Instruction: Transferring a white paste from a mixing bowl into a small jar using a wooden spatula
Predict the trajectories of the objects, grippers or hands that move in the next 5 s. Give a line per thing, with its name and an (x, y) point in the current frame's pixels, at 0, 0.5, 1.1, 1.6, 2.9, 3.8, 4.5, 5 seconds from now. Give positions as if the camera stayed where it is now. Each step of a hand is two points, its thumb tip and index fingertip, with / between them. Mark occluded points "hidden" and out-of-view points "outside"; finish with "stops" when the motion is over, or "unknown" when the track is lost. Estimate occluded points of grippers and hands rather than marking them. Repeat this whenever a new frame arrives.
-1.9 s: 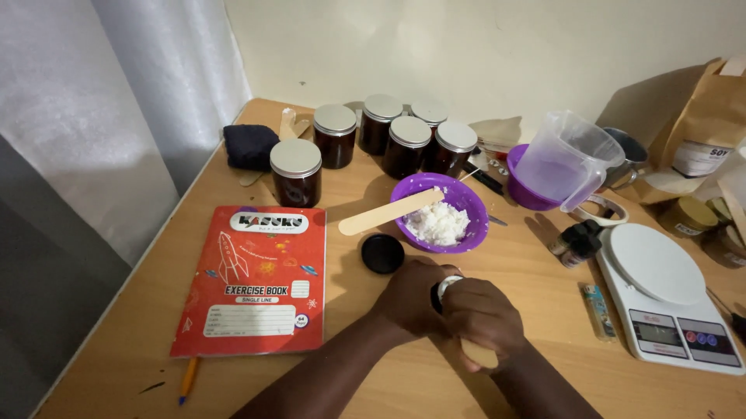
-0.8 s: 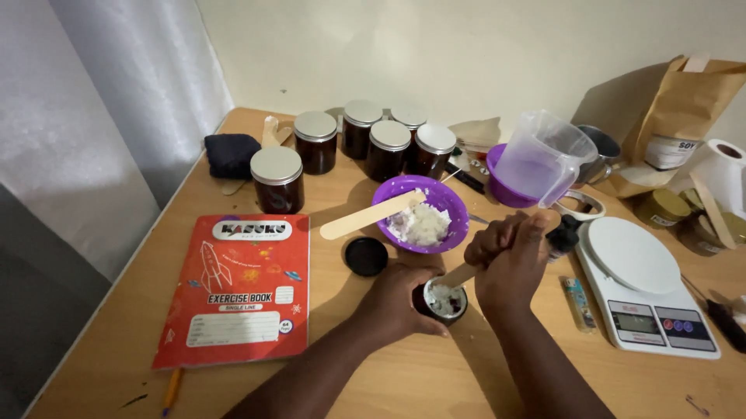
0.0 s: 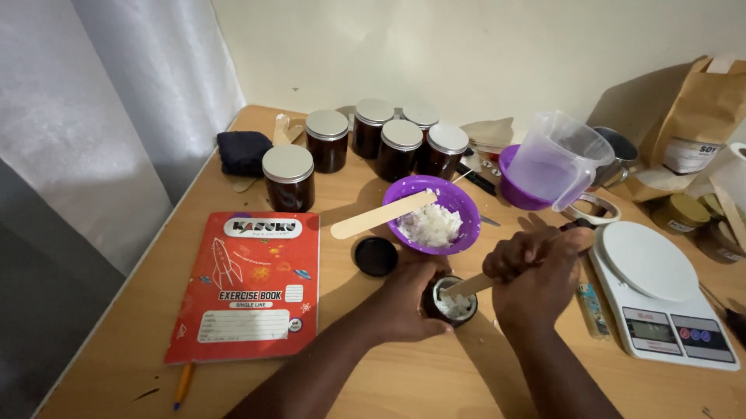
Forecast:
wooden spatula: (513, 267) (519, 275) (477, 318) (501, 282) (490, 314) (477, 290) (516, 282) (463, 341)
left hand: (451, 335)/(450, 274) (452, 337)/(458, 280) (445, 341)/(443, 308) (449, 336)/(455, 281) (449, 337)/(454, 301) (452, 334)/(448, 296) (459, 337)/(452, 272) (451, 329)/(436, 305)
right hand: (586, 230)/(534, 261) (603, 266)/(541, 285) (469, 312)/(460, 313) (574, 273)/(532, 290) (507, 328)/(467, 311) (513, 286)/(476, 297) (584, 284)/(540, 294) (453, 322)/(449, 331)

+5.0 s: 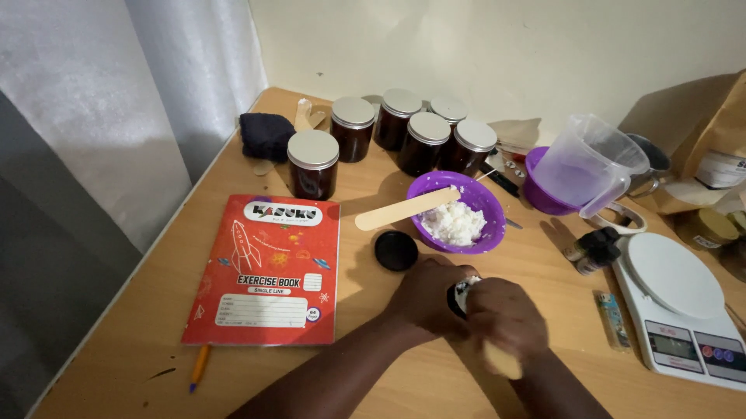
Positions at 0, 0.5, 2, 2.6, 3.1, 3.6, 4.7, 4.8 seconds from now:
small dark open jar: (462, 297) (472, 297) (457, 304) (475, 239) (487, 188) (483, 193) (493, 173) (492, 173)
wooden spatula: (490, 342) (507, 291) hidden (576, 255) (557, 243) (564, 227) (550, 236) (561, 235)
left hand: (473, 329)/(458, 303) (472, 339)/(473, 296) (461, 335)/(454, 309) (461, 262)/(479, 213) (444, 191)/(493, 177) (439, 192)/(495, 181) (450, 182)/(505, 183) (450, 183)/(504, 181)
right hand: (480, 322)/(474, 331) (555, 284)/(509, 296) (478, 302)/(479, 308) (601, 238)/(564, 255) (553, 221)/(531, 236) (548, 212)/(543, 224) (520, 218)/(528, 227) (533, 216)/(536, 228)

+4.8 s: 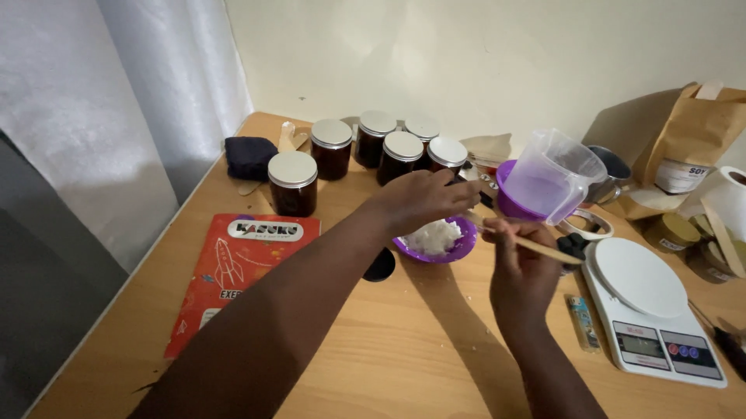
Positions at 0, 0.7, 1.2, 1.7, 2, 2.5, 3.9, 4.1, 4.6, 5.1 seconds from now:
small dark open jar: (459, 186) (436, 200) (431, 320) stops
wooden spatula: (520, 241) (520, 239) (506, 239) (506, 235) (511, 232) (493, 232) (493, 231) (489, 235) (511, 229) (480, 231)
wooden spatula: (371, 222) (371, 222) (371, 222) (377, 214) (380, 212) (408, 228) (412, 233) (406, 232) (393, 222) (403, 233)
left hand: (425, 197)/(472, 193) (442, 233)/(431, 189) (441, 334)/(404, 283) (357, 209)/(378, 228) (356, 213)/(379, 225) (394, 227)/(402, 217) (396, 230)/(403, 221) (393, 229)/(401, 221) (370, 224)/(376, 215) (392, 229)/(400, 220)
right hand: (493, 224)/(498, 235) (515, 222)/(513, 233) (505, 226)/(498, 231) (500, 226)/(503, 234) (511, 223)/(513, 232) (494, 221)/(491, 229) (494, 221)/(499, 232) (488, 224)/(494, 248) (514, 218)/(515, 233) (490, 225)/(483, 233)

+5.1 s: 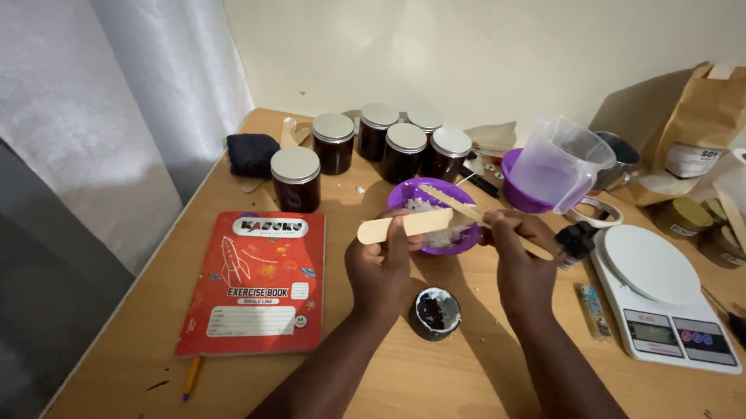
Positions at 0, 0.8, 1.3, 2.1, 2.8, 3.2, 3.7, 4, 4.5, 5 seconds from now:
wooden spatula: (484, 221) (486, 220) (513, 216) (497, 216) (510, 226) (486, 218) (489, 231) (488, 220) (509, 212) (541, 217)
wooden spatula: (406, 226) (411, 226) (386, 208) (427, 233) (434, 246) (408, 234) (367, 197) (389, 204) (432, 230) (398, 212)
left hand: (395, 222)/(403, 212) (398, 222)/(407, 213) (368, 209)/(375, 200) (413, 256)/(435, 246) (419, 274)/(447, 255) (416, 237)/(424, 224) (352, 202)/(354, 191) (372, 207)/(375, 198) (422, 230)/(427, 222) (383, 213)/(389, 204)
right hand: (494, 215)/(487, 223) (501, 214)/(509, 233) (529, 211)/(542, 212) (505, 214)/(502, 208) (505, 221)/(502, 220) (502, 223)/(501, 220) (480, 234)/(481, 233) (482, 215)/(475, 218) (533, 206)/(532, 212) (561, 200)/(555, 217)

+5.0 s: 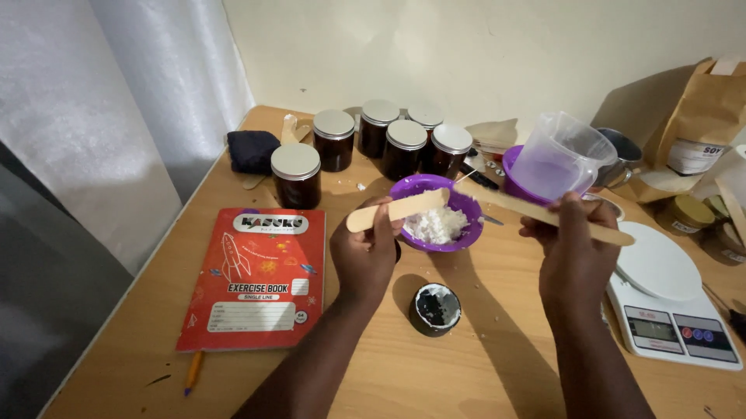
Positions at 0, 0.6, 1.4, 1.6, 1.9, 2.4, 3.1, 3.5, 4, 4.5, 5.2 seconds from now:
wooden spatula: (542, 214) (513, 219) (493, 240) (533, 213) (549, 226) (527, 211) (521, 214) (552, 210) (523, 209) (517, 209) (505, 210)
wooden spatula: (399, 209) (384, 200) (384, 203) (402, 207) (430, 230) (436, 241) (459, 263) (441, 238) (379, 199) (387, 204) (391, 197)
left hand: (384, 210)/(390, 201) (365, 204)/(372, 195) (365, 204)/(374, 195) (389, 217)/(400, 209) (425, 267)/(441, 240) (428, 265)/(452, 245) (446, 279)/(468, 271) (412, 269)/(450, 250) (357, 204)/(359, 196) (373, 205)/(367, 202) (369, 205)/(366, 198)
right hand: (563, 197)/(557, 214) (525, 208)/(516, 209) (490, 259)/(488, 269) (553, 206)/(527, 216) (566, 202)/(535, 223) (554, 196)/(517, 208) (542, 214)/(532, 213) (571, 211)/(570, 208) (552, 206)/(544, 202) (535, 200)/(533, 205) (514, 201)/(518, 206)

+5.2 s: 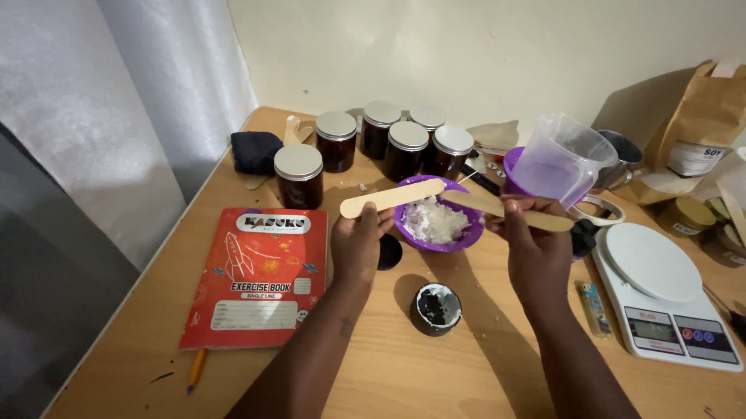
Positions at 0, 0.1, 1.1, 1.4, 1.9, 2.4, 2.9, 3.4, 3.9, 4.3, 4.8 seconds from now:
small dark open jar: (436, 310) (436, 310) (437, 308) (443, 310) (437, 298) (445, 298) stops
wooden spatula: (506, 211) (513, 210) (538, 247) (496, 251) (530, 265) (522, 276) (518, 274) (515, 275) (514, 272) (489, 285) (484, 295)
left hand: (371, 205)/(368, 199) (369, 204)/(366, 199) (437, 342)/(443, 283) (451, 352)/(433, 294) (444, 334)/(444, 288) (450, 332)/(451, 283) (452, 332)/(447, 297) (454, 337)/(444, 300) (453, 335)/(447, 303) (453, 339)/(445, 307) (454, 332)/(443, 307)
right hand: (515, 202)/(519, 207) (518, 202)/(522, 207) (610, 222)/(578, 207) (534, 211)/(499, 208) (606, 213)/(550, 237) (596, 269)/(542, 279) (585, 266)/(538, 275) (571, 265)/(532, 281) (564, 250)/(521, 275) (538, 271)/(502, 296) (512, 304)/(489, 305)

